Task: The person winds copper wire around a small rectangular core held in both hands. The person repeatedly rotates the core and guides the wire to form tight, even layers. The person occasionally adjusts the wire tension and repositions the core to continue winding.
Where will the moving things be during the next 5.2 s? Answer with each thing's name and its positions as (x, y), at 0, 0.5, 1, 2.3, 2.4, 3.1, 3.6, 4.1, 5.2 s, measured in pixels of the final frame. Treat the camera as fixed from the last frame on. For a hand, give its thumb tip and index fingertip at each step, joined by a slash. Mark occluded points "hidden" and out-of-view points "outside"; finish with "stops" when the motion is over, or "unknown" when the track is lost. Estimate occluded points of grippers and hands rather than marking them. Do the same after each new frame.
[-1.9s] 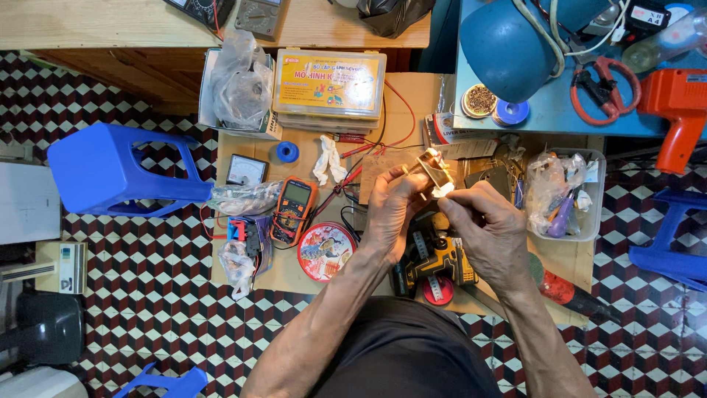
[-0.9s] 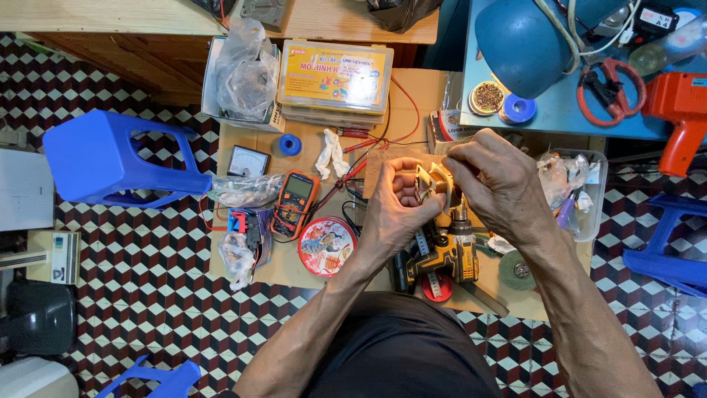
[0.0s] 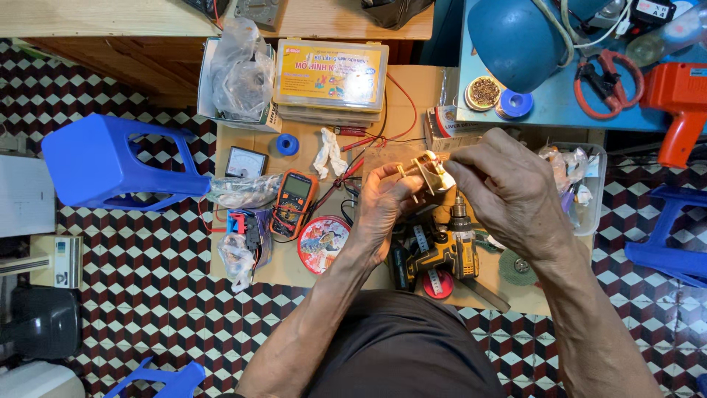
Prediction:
rectangular bobbin wound with copper wire: (428, 177) (412, 175) (417, 176) (434, 193) (436, 198) (438, 207) (424, 186) (418, 173) (420, 177)
left hand: (415, 182)/(400, 167) (395, 173)/(404, 173) (409, 179)/(397, 170) (436, 213)/(414, 174) (438, 215)/(418, 174) (433, 232)/(420, 181) (420, 201)/(401, 159) (414, 184)/(392, 149) (425, 196)/(392, 157)
right hand: (449, 170)/(454, 160) (459, 182)/(464, 174) (454, 172)/(461, 164) (445, 146)/(451, 143) (441, 147)/(447, 144) (432, 161)/(435, 155) (443, 176)/(436, 173) (442, 183)/(433, 178) (436, 206)/(449, 168)

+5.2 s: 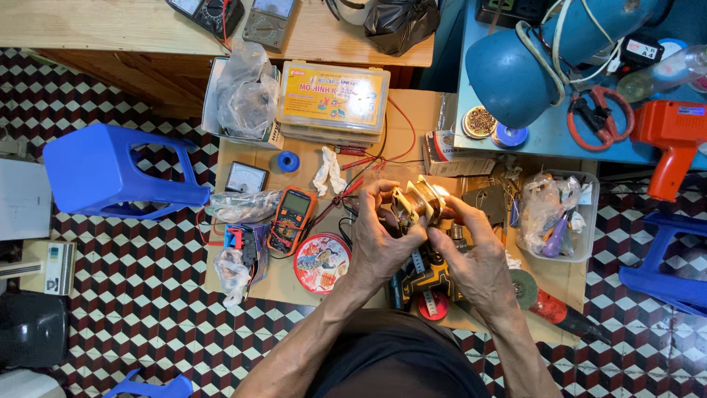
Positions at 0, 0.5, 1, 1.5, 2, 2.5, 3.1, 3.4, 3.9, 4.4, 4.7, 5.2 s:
rectangular bobbin wound with copper wire: (418, 205) (419, 227) (364, 190) (320, 191) (331, 267) (362, 274) (383, 244) (402, 242) (432, 225) (428, 238) (427, 245) (422, 258)
left hand: (422, 223)/(391, 184) (419, 243)/(401, 200) (345, 202)/(356, 184) (295, 207)/(312, 186) (310, 296)/(321, 258) (340, 279)/(347, 267) (363, 250)/(364, 232) (389, 250)/(379, 222) (415, 233)/(412, 198) (416, 243)/(415, 207) (414, 246)/(410, 217) (413, 259)/(406, 230)
right hand: (432, 234)/(446, 197) (456, 199)/(454, 197) (496, 239)/(490, 228) (470, 298)/(473, 282) (485, 317)/(485, 294) (411, 310)/(408, 287) (404, 301)/(408, 289) (414, 292)/(418, 281) (444, 285)/(443, 271) (452, 251)/(447, 234) (447, 240)/(453, 230) (440, 237)/(445, 229)

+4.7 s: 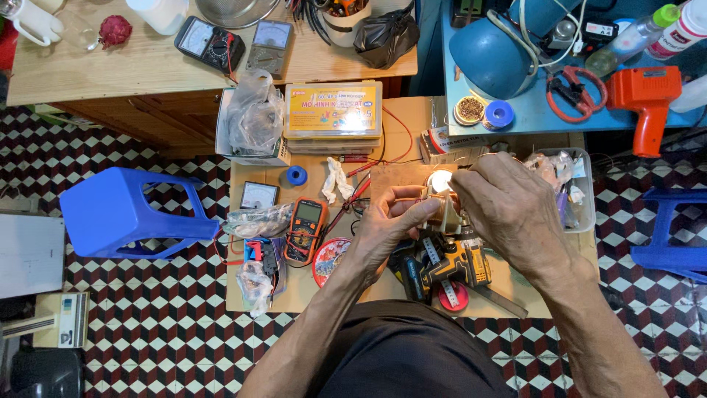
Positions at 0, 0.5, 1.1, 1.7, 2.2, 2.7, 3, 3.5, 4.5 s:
rectangular bobbin wound with copper wire: (441, 210) (438, 225) (435, 237) (437, 245) (437, 221) (430, 191) (430, 189) (435, 198) (445, 229)
left hand: (430, 206)/(421, 192) (431, 221)/(419, 207) (428, 255)/(421, 212) (426, 265)/(430, 219) (425, 242)/(418, 197) (411, 195)/(409, 188) (409, 195)/(403, 184) (424, 201)/(408, 180) (431, 220)/(426, 213)
right hand: (459, 195)/(463, 182) (452, 198)/(455, 189) (447, 209)/(450, 199) (445, 209)/(447, 201) (450, 214)/(445, 205) (456, 224)/(458, 220) (453, 226)/(456, 223) (456, 221)/(460, 213) (455, 203)/(461, 193)

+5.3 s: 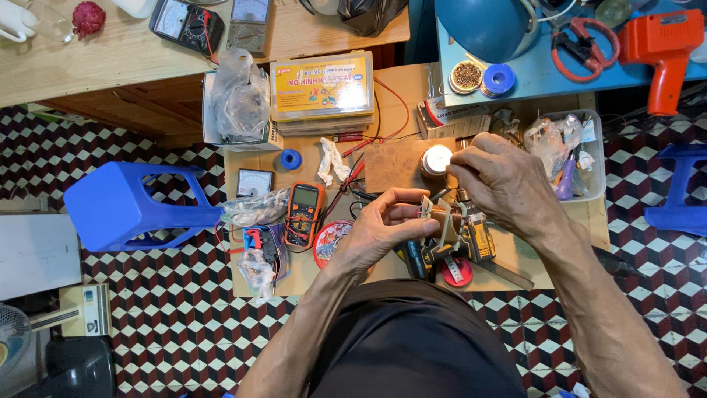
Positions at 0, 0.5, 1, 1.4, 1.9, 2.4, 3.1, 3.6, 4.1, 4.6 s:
rectangular bobbin wound with copper wire: (441, 222) (442, 228) (443, 230) (443, 228) (420, 179) (429, 175) (428, 174) (434, 179) (439, 203) (438, 204)
left hand: (429, 227)/(424, 198) (427, 248)/(429, 197) (427, 259)/(430, 200) (423, 256)/(425, 198) (402, 184)/(398, 165) (409, 179)/(411, 165) (410, 179)/(412, 168) (428, 191)/(406, 162) (437, 226)/(426, 178) (431, 220)/(421, 175)
right hand: (451, 172)/(454, 163) (445, 176)/(448, 166) (444, 182)/(447, 175) (444, 189)/(445, 182) (448, 205)/(448, 200) (452, 206)/(456, 207) (452, 205)/(457, 206) (453, 211)/(458, 206) (448, 187)/(454, 171) (448, 183)/(456, 173)

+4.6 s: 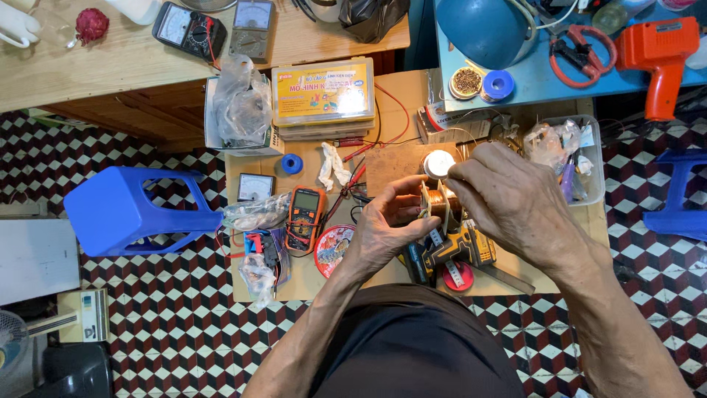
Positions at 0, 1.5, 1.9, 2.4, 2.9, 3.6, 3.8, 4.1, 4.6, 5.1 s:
rectangular bobbin wound with copper wire: (440, 208) (443, 213) (436, 195) (428, 186) (432, 186) (410, 187) (397, 195) (379, 198) (385, 202) (413, 220)
left hand: (433, 224)/(423, 179) (430, 240)/(423, 187) (424, 215)/(412, 171) (418, 201)/(401, 165) (424, 196)/(404, 165) (392, 189)/(403, 186) (381, 196)/(391, 197) (360, 200)/(378, 203) (375, 206)/(376, 204) (415, 240)/(397, 203)
right hand: (450, 187)/(458, 177) (445, 182)/(445, 178) (445, 205)/(435, 195) (450, 223)/(449, 215) (450, 223)/(455, 217) (442, 225)/(449, 221) (434, 225)/(441, 223) (428, 222)/(435, 220) (408, 215)/(415, 213) (421, 218)/(425, 206)

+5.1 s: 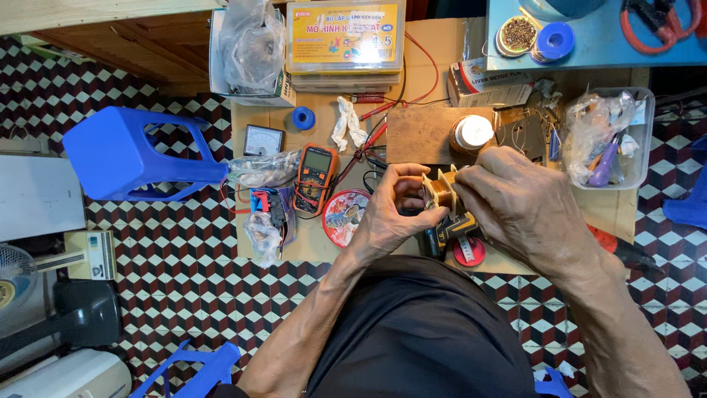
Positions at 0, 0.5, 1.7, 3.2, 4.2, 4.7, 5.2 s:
rectangular bobbin wound with copper wire: (441, 192) (447, 209) (466, 214) (453, 173) (462, 207) (471, 212) (445, 169)
left hand: (442, 215)/(424, 172) (447, 230)/(435, 179) (452, 244)/(442, 187) (451, 200)/(428, 155) (455, 229)/(443, 176) (460, 245)/(450, 183) (432, 186)/(417, 155)
right hand: (456, 193)/(463, 180) (456, 192)/(461, 178) (462, 197)/(460, 190) (486, 194)/(493, 188) (464, 168)/(470, 156) (464, 168)/(464, 163) (465, 192)/(457, 189)

